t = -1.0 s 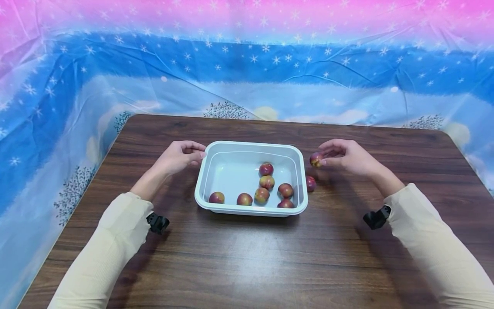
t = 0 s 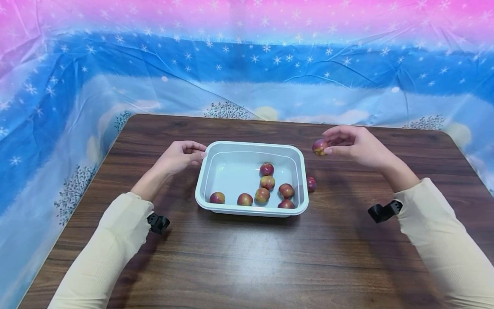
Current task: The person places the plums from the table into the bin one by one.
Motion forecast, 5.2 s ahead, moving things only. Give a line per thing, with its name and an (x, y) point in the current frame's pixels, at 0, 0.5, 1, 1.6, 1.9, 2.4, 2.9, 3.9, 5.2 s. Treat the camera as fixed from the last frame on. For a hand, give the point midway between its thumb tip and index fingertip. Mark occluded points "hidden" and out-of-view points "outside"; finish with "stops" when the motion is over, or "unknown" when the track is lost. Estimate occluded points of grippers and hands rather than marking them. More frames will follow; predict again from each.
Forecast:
red and yellow plum: (320, 148) (318, 144) (308, 149) (292, 160) (286, 165) (268, 203) stops
right hand: (315, 145) (313, 141) (303, 145) (289, 155) (283, 160) (279, 160) (285, 159) (302, 156) (307, 173)

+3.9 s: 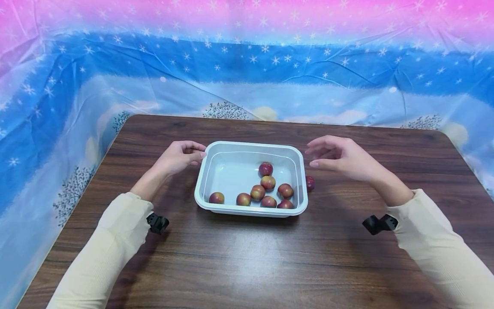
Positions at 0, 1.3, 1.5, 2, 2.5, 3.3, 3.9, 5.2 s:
dark red plum: (310, 184) (310, 184) (310, 184) (310, 183) (310, 182) (312, 183) (317, 174) (317, 152)
right hand: (301, 156) (305, 173) (304, 174) (303, 177) (302, 178) (305, 177) (311, 169) (309, 147)

